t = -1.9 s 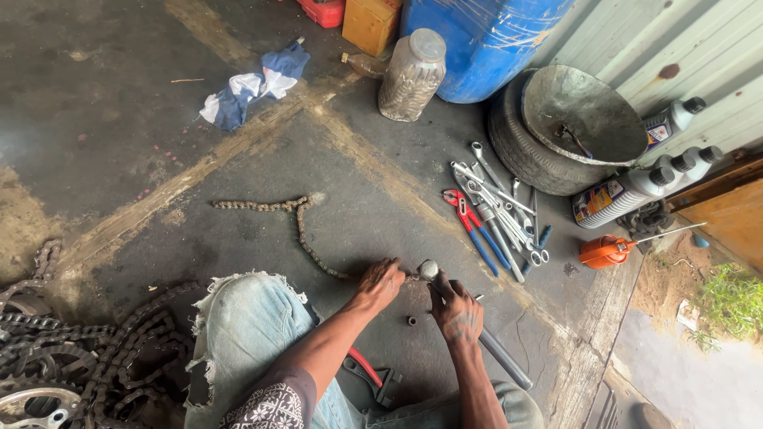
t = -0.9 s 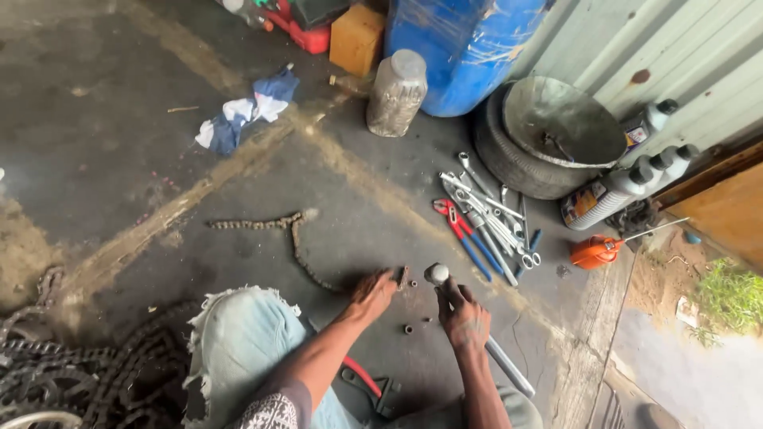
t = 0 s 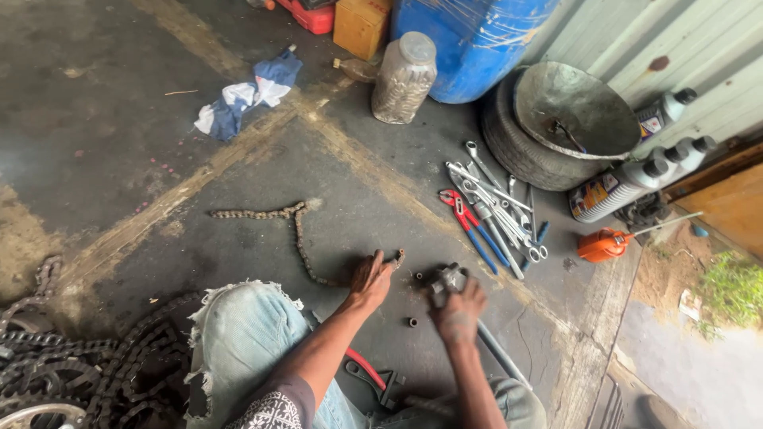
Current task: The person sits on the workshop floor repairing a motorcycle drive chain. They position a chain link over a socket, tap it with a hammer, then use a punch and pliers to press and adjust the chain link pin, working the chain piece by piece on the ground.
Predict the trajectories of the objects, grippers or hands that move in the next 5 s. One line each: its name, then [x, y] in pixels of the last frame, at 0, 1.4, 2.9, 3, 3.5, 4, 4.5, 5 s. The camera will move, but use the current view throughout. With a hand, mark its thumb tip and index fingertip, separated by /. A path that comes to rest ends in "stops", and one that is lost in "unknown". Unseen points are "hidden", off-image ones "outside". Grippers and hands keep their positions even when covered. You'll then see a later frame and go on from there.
steel-handled hammer: [461, 303] [439, 300] [462, 318] [453, 304] [448, 286] [428, 292] [428, 293] [435, 294]
left hand: [385, 270]/[388, 270] [350, 273]/[359, 263] [375, 281]/[377, 273] stops
right hand: [435, 300]/[445, 280] [396, 284]/[398, 268] [430, 295]/[444, 270] [442, 307]/[460, 283] [442, 290]/[453, 280] [415, 292]/[418, 275] [416, 297]/[420, 284] [422, 293]/[424, 279]

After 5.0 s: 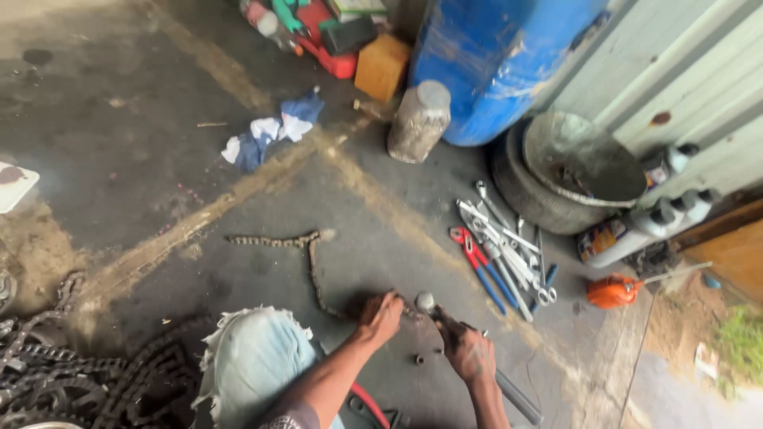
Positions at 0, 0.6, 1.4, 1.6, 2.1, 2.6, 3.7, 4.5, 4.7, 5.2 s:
steel-handled hammer: [451, 324] [446, 323] [446, 324] [448, 321] [463, 326] [450, 320] [446, 318] [467, 320] [465, 319] [475, 330]
right hand: [439, 322]/[441, 308] [432, 324]/[432, 305] [432, 326]/[435, 315] [436, 326]/[437, 315] [450, 327]/[450, 317] [439, 323]/[442, 304] [438, 321]/[441, 309] [455, 320]/[467, 304] [452, 320]/[463, 308] [399, 327]/[404, 319]

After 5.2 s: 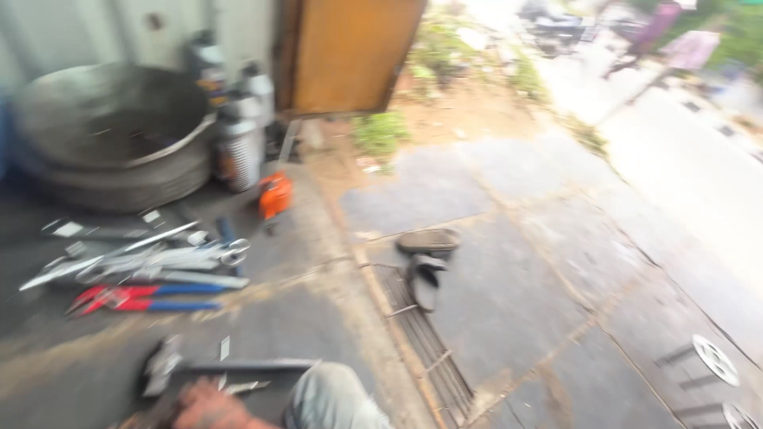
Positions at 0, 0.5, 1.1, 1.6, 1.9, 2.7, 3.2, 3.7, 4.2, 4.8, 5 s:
steel-handled hammer: [209, 366] [209, 366] [209, 366] [209, 366] [209, 366] [209, 366] [209, 366] [209, 366] [209, 366] [248, 344] [233, 319]
T-handle metal punch tool: [238, 386] [238, 386] [238, 386] [238, 386] [248, 389] [121, 419] outside outside outside outside [131, 421]
right hand: [189, 428]/[189, 413] outside [261, 359]/[265, 344] [263, 358]/[266, 356] [269, 374]/[261, 366] [163, 396]/[169, 372] [161, 401]/[144, 392] [165, 400]/[144, 396] [166, 402]/[143, 400] [256, 352]/[267, 331] [239, 327]/[256, 315]

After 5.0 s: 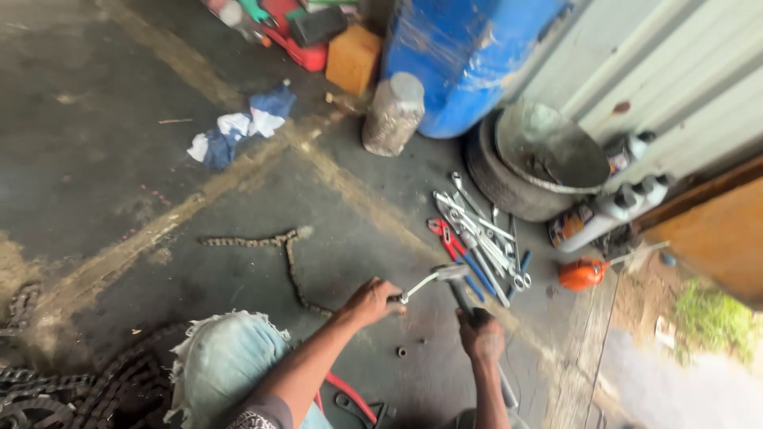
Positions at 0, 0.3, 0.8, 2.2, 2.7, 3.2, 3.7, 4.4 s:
steel-handled hammer: [465, 304] [481, 308] [421, 328] [448, 328] [440, 340] [432, 341] [425, 327] [417, 324]
right hand: [459, 311]/[470, 316] [470, 315]/[475, 310] [414, 346]/[437, 319] [431, 347]/[459, 323] [430, 353]/[455, 336] [423, 356]/[443, 344] [415, 343]/[439, 318] [423, 335]/[443, 312]

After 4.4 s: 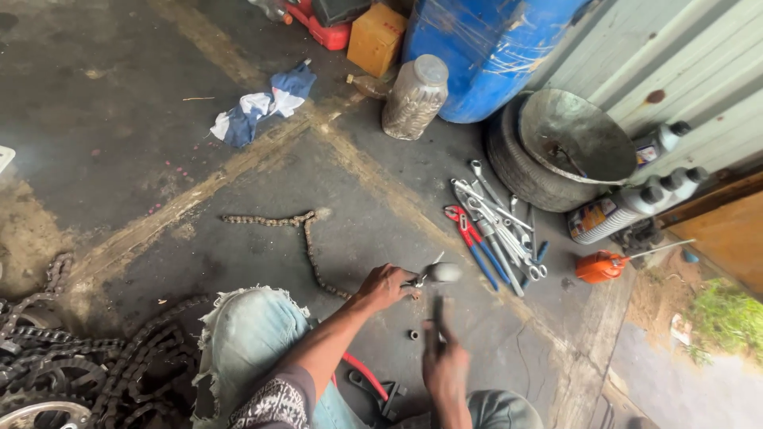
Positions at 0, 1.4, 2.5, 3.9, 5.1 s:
steel-handled hammer: [438, 310] [444, 326] [440, 328] [433, 314] [452, 323]
right hand: [441, 321]/[462, 300] [436, 337]/[460, 325] [432, 336]/[454, 325] [426, 328]/[447, 306] [443, 334]/[461, 320]

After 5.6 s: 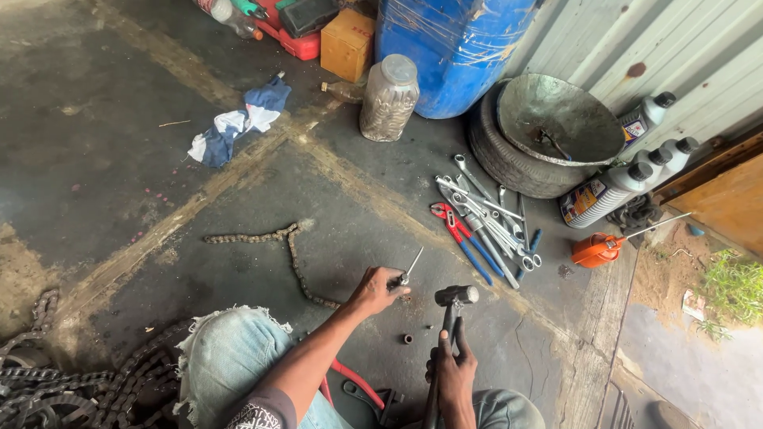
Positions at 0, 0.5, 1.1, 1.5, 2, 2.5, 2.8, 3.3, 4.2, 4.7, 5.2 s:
steel-handled hammer: [448, 324] [446, 324] [417, 313] [459, 326] [434, 317] [424, 315] [424, 317] [465, 360] [474, 354] stops
T-handle metal punch tool: [403, 280] [405, 283] [409, 282] [410, 290] [407, 288] [409, 293] [409, 292] [409, 283] [386, 270] [386, 275] [390, 278]
left hand: [408, 291]/[401, 283] [409, 295]/[404, 276] [410, 296]/[404, 282] [415, 301]/[404, 287] [415, 302]/[403, 288] [414, 303]/[410, 288] [415, 303]/[411, 287] [416, 295]/[405, 283] [385, 284]/[392, 281] [393, 300]/[392, 293] [414, 306]/[412, 294]
right hand: [441, 333]/[461, 323] [437, 333]/[456, 324] [411, 333]/[433, 306] [440, 339]/[467, 313] [427, 333]/[448, 312] [420, 333]/[440, 309] [424, 334]/[444, 309] [473, 329]/[471, 335] [424, 311]/[426, 302] [414, 307]/[414, 294] [430, 297]/[425, 291]

